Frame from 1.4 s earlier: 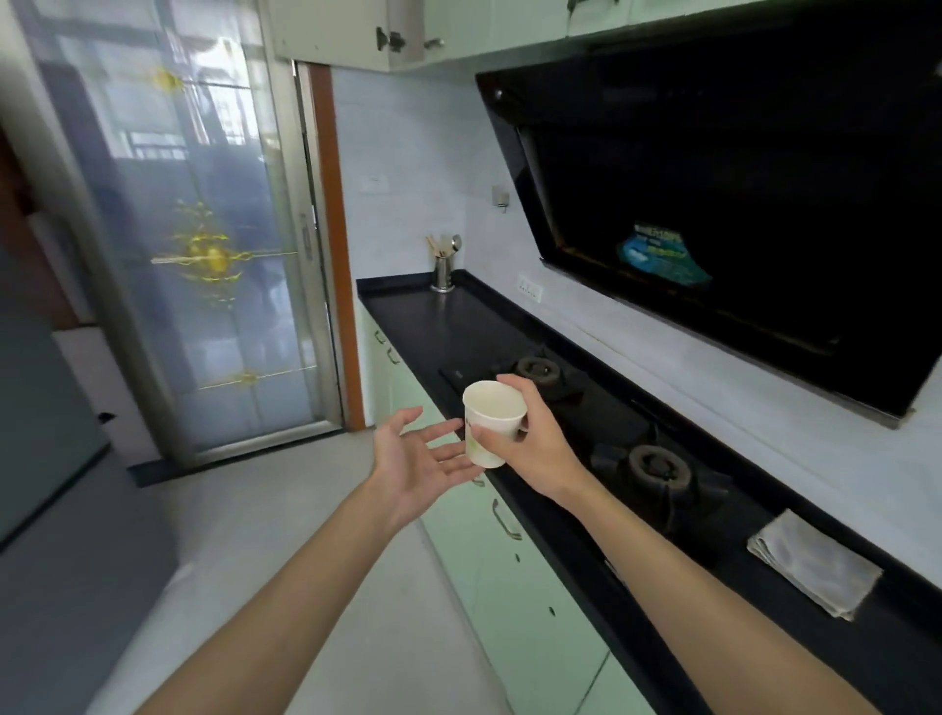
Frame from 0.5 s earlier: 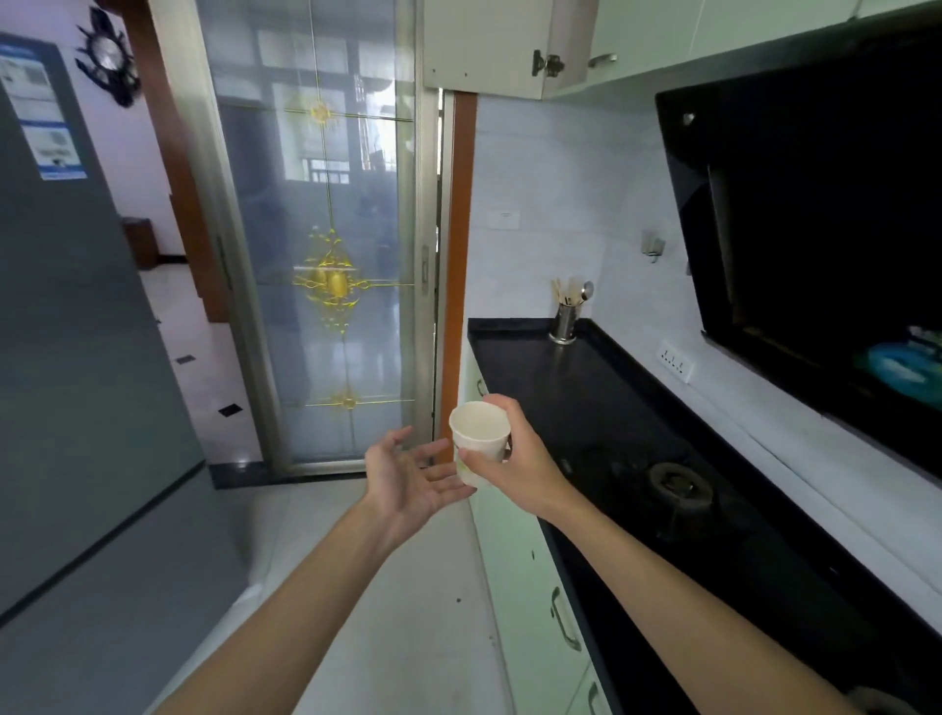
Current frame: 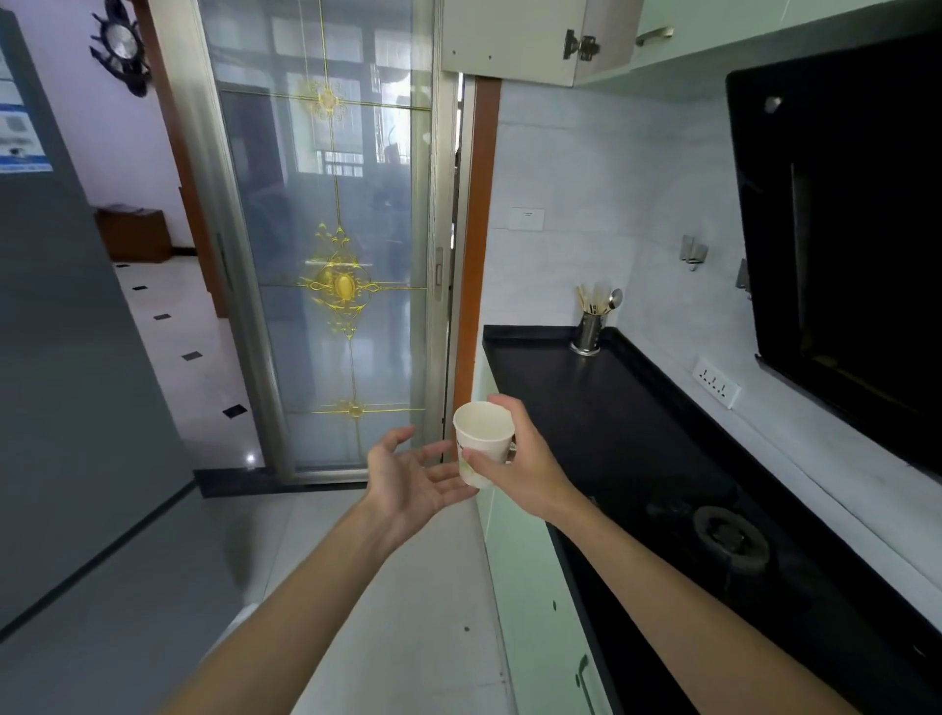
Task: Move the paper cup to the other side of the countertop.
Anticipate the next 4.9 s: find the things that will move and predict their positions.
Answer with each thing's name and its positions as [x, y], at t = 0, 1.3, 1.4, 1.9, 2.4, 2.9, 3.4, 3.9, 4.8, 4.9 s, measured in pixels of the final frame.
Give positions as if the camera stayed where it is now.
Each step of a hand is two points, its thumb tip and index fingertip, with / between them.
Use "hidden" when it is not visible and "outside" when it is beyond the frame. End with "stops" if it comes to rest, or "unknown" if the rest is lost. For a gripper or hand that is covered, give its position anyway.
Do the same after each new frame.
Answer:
white paper cup: [483, 439] [462, 328] [467, 323] [502, 301] [544, 299] [582, 301] [593, 337] [588, 370] [588, 383] [587, 385]
left hand: [426, 427]/[458, 445] [425, 324]/[450, 342] [430, 319]/[455, 336] [472, 297]/[490, 315] [519, 296]/[534, 312] [563, 297]/[575, 316] [578, 327]/[584, 345] [579, 356]/[582, 375] [581, 370]/[584, 386] [584, 367]/[587, 382]
right hand: [461, 454]/[483, 399] [447, 335]/[468, 306] [452, 328]/[472, 301] [491, 305]/[507, 285] [534, 301]/[552, 285] [574, 303]/[596, 293] [582, 338]/[609, 336] [577, 371]/[601, 371] [573, 386]/[602, 385] [571, 389]/[605, 388]

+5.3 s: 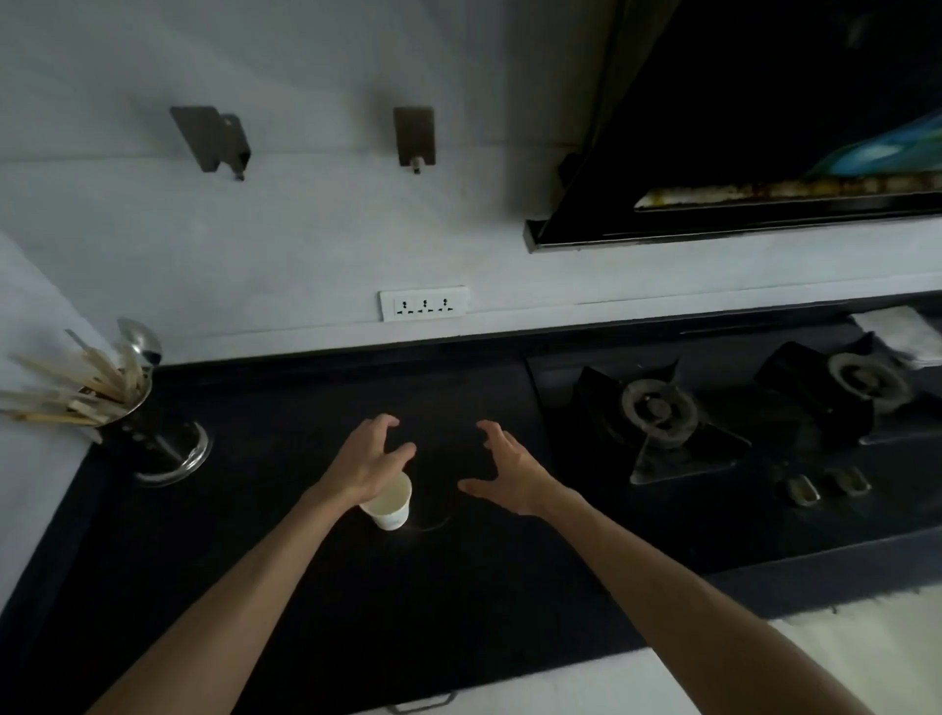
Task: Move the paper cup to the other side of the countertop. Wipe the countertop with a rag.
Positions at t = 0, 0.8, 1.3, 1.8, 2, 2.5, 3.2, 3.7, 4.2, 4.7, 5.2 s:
left hand: [414, 444]/[399, 422] [822, 501]/[790, 436] outside outside outside outside outside outside outside outside outside
right hand: [461, 484]/[478, 419] [931, 538]/outside outside outside outside outside outside outside outside outside outside

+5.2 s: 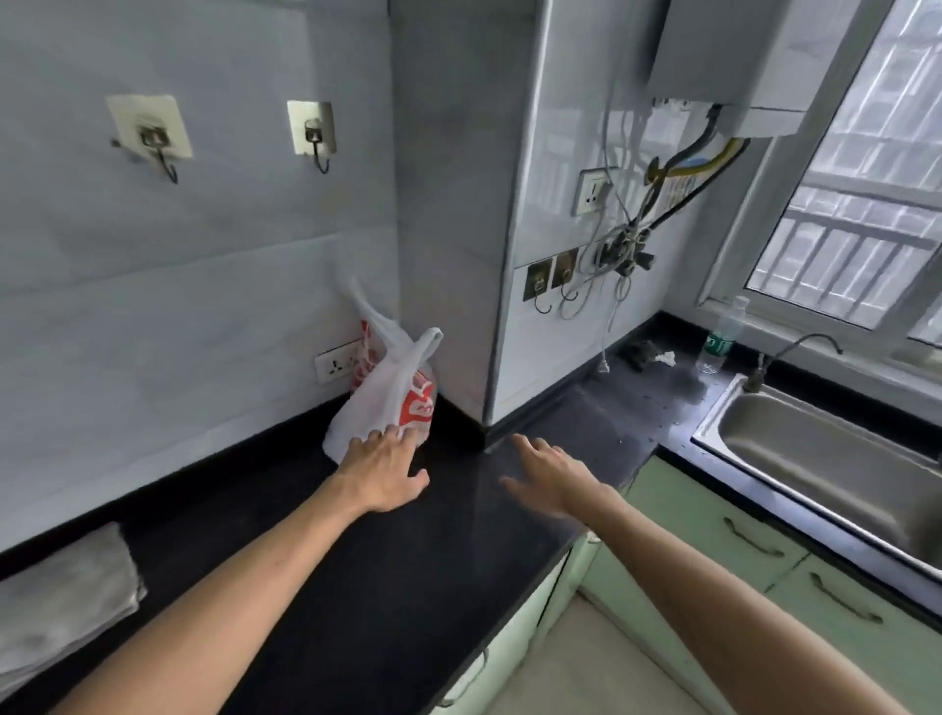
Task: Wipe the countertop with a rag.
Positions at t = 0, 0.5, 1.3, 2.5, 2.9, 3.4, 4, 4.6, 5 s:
folded light grey rag: [62, 604] [62, 604] [62, 604] [140, 568] [310, 548] [246, 550] [197, 586] [172, 611] [266, 639]
left hand: [427, 469]/[414, 432] [247, 542]/[211, 518] outside/[86, 695] outside/[99, 706] stops
right hand: [499, 478]/[514, 432] [344, 495]/[344, 449] [214, 625]/[210, 579] [104, 607]/[81, 576] [283, 586]/[265, 547] [208, 587]/[194, 549] [158, 624]/[140, 588] [136, 655]/[109, 620] [247, 681]/[200, 656]

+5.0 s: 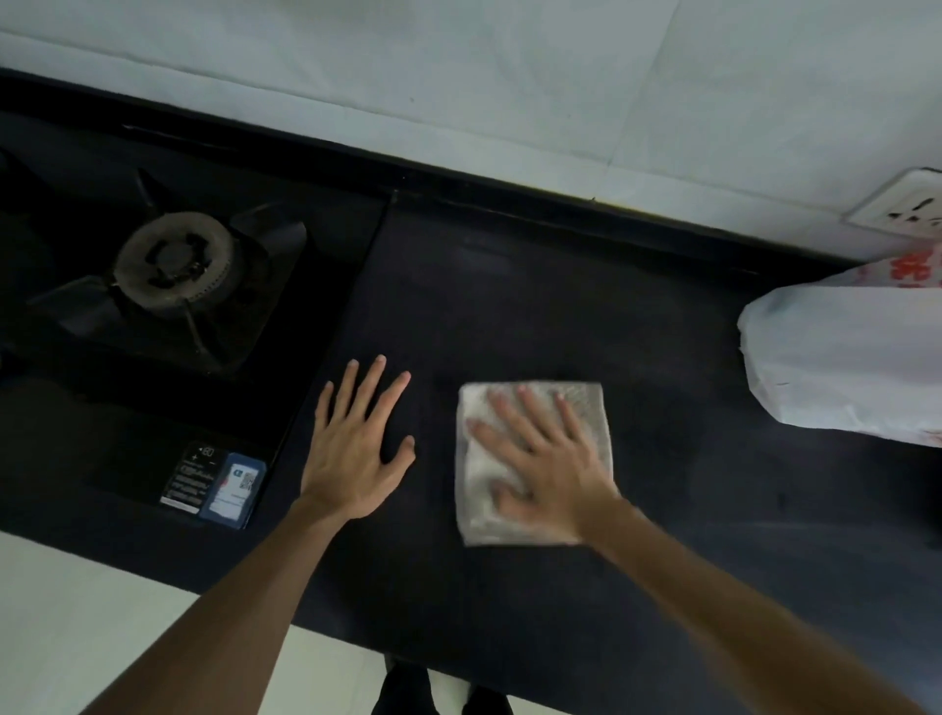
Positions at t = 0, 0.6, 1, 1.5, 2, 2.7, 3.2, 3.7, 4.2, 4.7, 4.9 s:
folded light grey rag: [533, 463] [655, 494] [654, 500] [617, 349] [494, 304] [479, 356] [484, 479] [716, 612] [548, 461] [503, 342] [460, 299]
right hand: [495, 482]/[480, 416] [604, 498]/[607, 431] [588, 499]/[607, 434] [564, 341]/[588, 296] [446, 308]/[454, 262] [432, 364]/[431, 313] [429, 492]/[426, 425] [651, 605]/[659, 531] [507, 473]/[506, 407] [458, 347]/[461, 294] [417, 302]/[420, 256]

